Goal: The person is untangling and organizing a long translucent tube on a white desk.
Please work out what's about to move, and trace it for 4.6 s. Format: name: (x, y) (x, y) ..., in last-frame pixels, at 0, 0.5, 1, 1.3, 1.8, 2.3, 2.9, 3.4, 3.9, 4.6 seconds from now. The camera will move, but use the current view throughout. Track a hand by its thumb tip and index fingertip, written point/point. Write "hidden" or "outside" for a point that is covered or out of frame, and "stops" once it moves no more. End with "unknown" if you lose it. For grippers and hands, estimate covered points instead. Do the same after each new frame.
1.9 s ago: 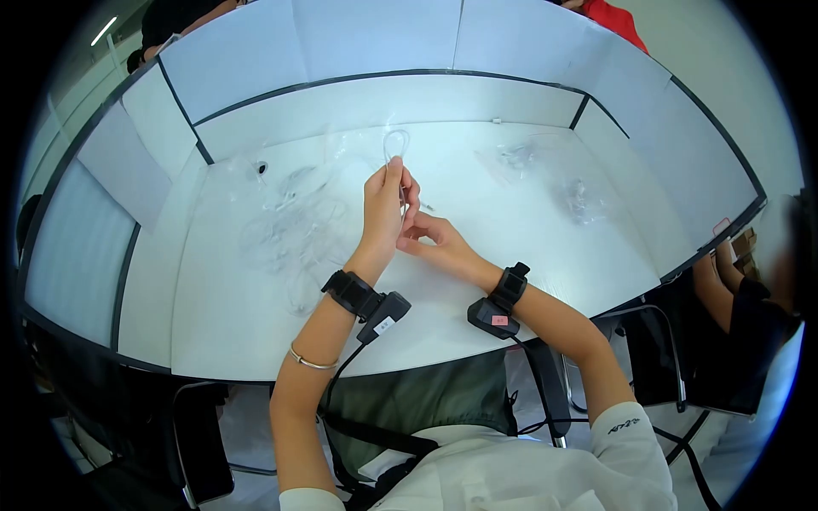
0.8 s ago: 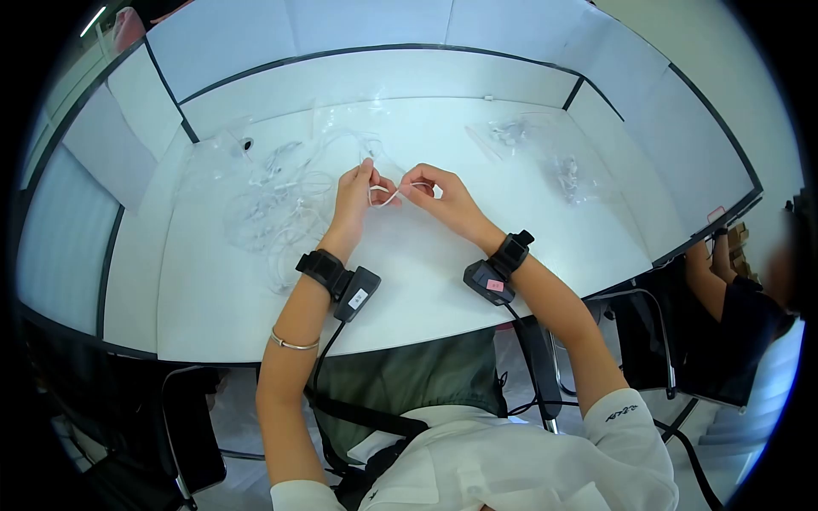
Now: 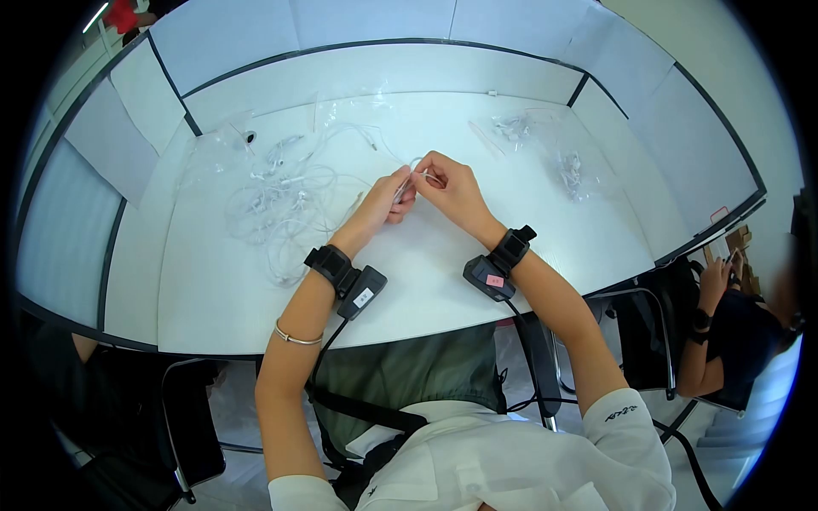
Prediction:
white earphone cable: (408, 183) (408, 167) (405, 165) (411, 167) (407, 166) (408, 167) (414, 169) (420, 171) (430, 175) (432, 181)
left hand: (408, 164)/(403, 195) (402, 160)/(390, 189) (399, 161)/(391, 186) (407, 168)/(396, 183) (400, 167)/(401, 183) (403, 169)/(401, 188) (409, 170)/(407, 196) (409, 179)/(411, 197) (423, 188)/(413, 215) (420, 197)/(414, 209)
right hand: (415, 177)/(420, 177) (431, 162)/(431, 150) (417, 177)/(413, 184) (416, 177)/(408, 185) (415, 174)/(411, 182) (424, 163)/(416, 172) (437, 154)/(440, 176) (449, 139)/(453, 167) (447, 142)/(469, 168) (448, 150)/(468, 172)

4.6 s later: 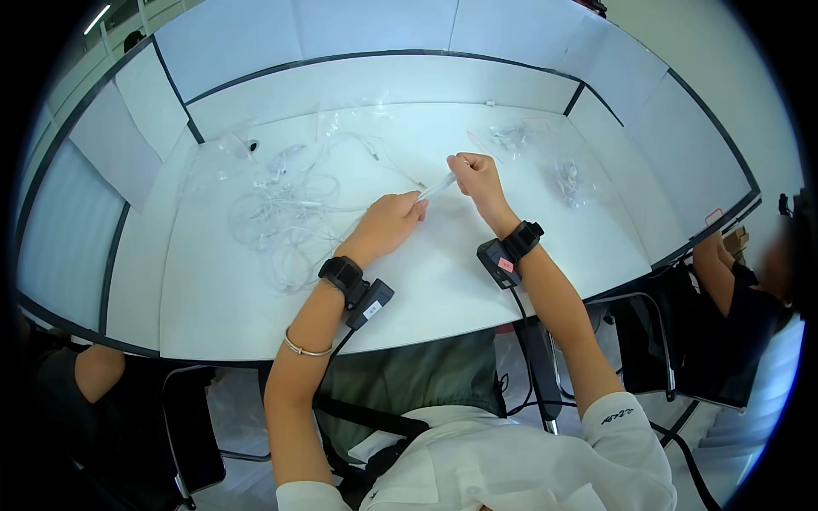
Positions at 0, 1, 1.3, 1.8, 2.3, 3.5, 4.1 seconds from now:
white earphone cable: (433, 189) (435, 190) (438, 185) (437, 182) (387, 171) (356, 170) (355, 162)
left hand: (422, 205)/(416, 216) (433, 200)/(437, 209) (437, 186)/(433, 213) (429, 183)/(420, 208) (389, 156)/(391, 176) (346, 146)/(354, 163) (349, 144)/(359, 163)
right hand: (449, 159)/(469, 180) (438, 159)/(457, 186) (442, 155)/(459, 184) (450, 150)/(458, 176) (418, 172)/(402, 169) (418, 186)/(419, 186) (451, 156)/(447, 164)

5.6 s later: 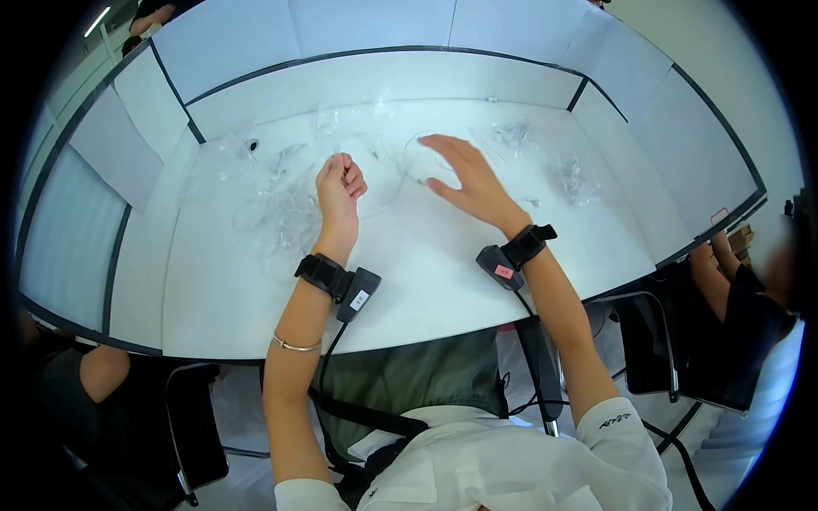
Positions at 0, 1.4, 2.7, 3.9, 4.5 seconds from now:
white earphone cable: (348, 164) (406, 188) (420, 185) (410, 176) (420, 187)
left hand: (338, 152)/(346, 167) (407, 184)/(409, 195) (414, 192)/(403, 215) (408, 173)/(407, 198) (421, 182)/(419, 211)
right hand: (432, 182)/(425, 142) (410, 194)/(411, 175) (429, 170)/(432, 153) stops

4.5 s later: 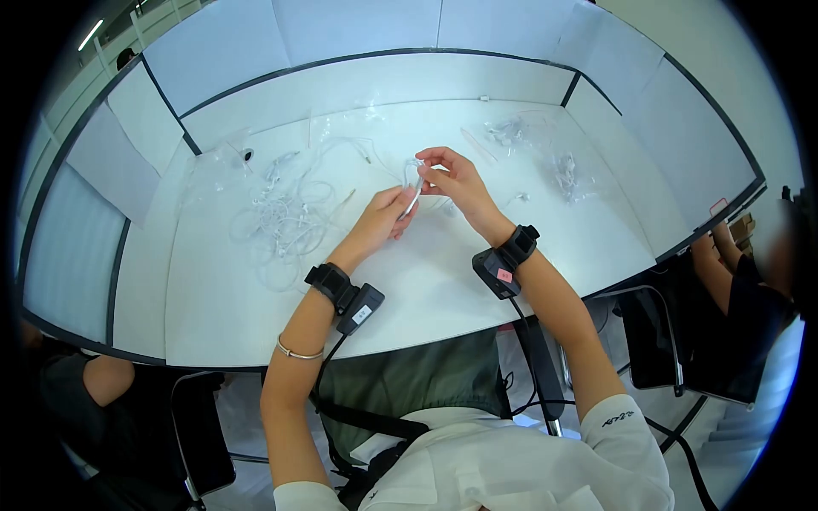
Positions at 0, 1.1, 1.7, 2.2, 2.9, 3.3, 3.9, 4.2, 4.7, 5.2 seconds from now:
white earphone cable: (412, 190) (422, 194) (415, 191) (409, 191) (420, 180) (419, 180) (416, 187) (421, 190) (421, 196) (417, 206)
left hand: (412, 185)/(411, 214) (416, 199)/(406, 218) (417, 198)/(409, 205) (415, 187)/(408, 188) (399, 175)/(389, 204) (403, 179)/(404, 202) (422, 196)/(417, 172) (423, 198)/(419, 203) (414, 179)/(429, 207) (418, 189)/(430, 210)
right hand: (422, 168)/(417, 160) (422, 164)/(452, 189) (422, 163)/(438, 195) (422, 160)/(442, 193) (442, 144)/(455, 180) (441, 145)/(456, 182) (430, 155)/(449, 184) (427, 157)/(440, 190) (429, 154)/(438, 191) (420, 166)/(430, 195)

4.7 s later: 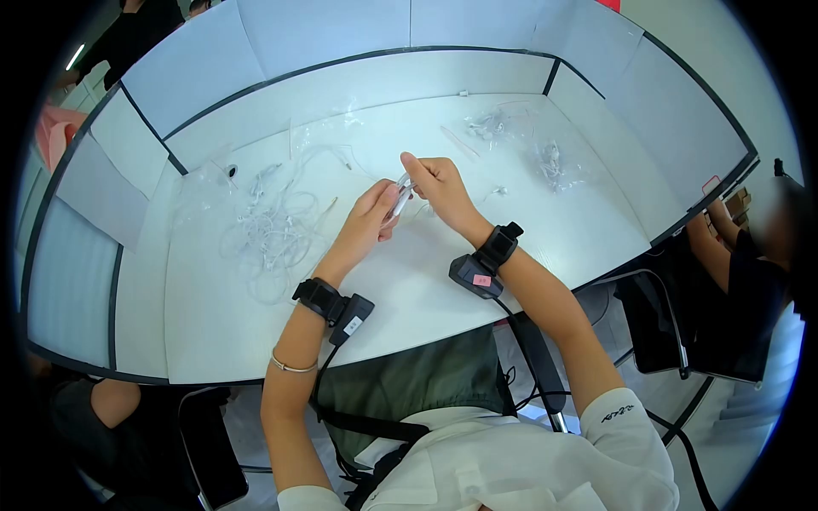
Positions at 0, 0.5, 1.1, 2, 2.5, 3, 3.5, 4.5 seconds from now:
white earphone cable: (401, 199) (398, 209) (406, 199) (348, 179) (323, 176) (385, 183) (403, 201) (373, 177)
left hand: (391, 183)/(410, 209) (398, 192)/(412, 212) (402, 196)/(408, 224) (341, 166)/(349, 187) (318, 165)/(323, 182) (379, 181)/(380, 202) (400, 195)/(406, 223) (370, 174)/(383, 193)
right hand: (405, 157)/(419, 192) (397, 169)/(410, 197) (403, 163)/(427, 187) (369, 230)/(361, 227) (384, 202)/(395, 219) (382, 184)/(373, 176) (392, 172)/(398, 190) (371, 206)/(363, 200)

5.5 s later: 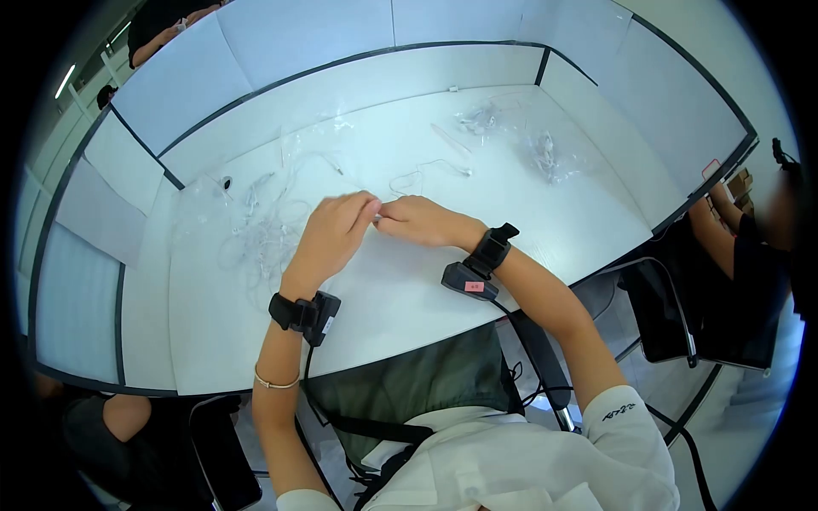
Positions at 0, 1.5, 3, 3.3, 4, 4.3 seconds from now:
white earphone cable: (377, 217) (373, 222) (356, 206) (346, 200) (322, 188) (318, 186)
left hand: (374, 204)/(374, 210) (365, 230)/(367, 248) (346, 212)/(348, 229) (337, 208)/(340, 225) (310, 198)/(313, 213) (305, 197)/(309, 210)
right hand: (379, 224)/(383, 225) (390, 223)/(391, 222) (393, 196)/(398, 191) (398, 180)/(403, 185) (385, 177)/(394, 195) (391, 174)/(399, 191)

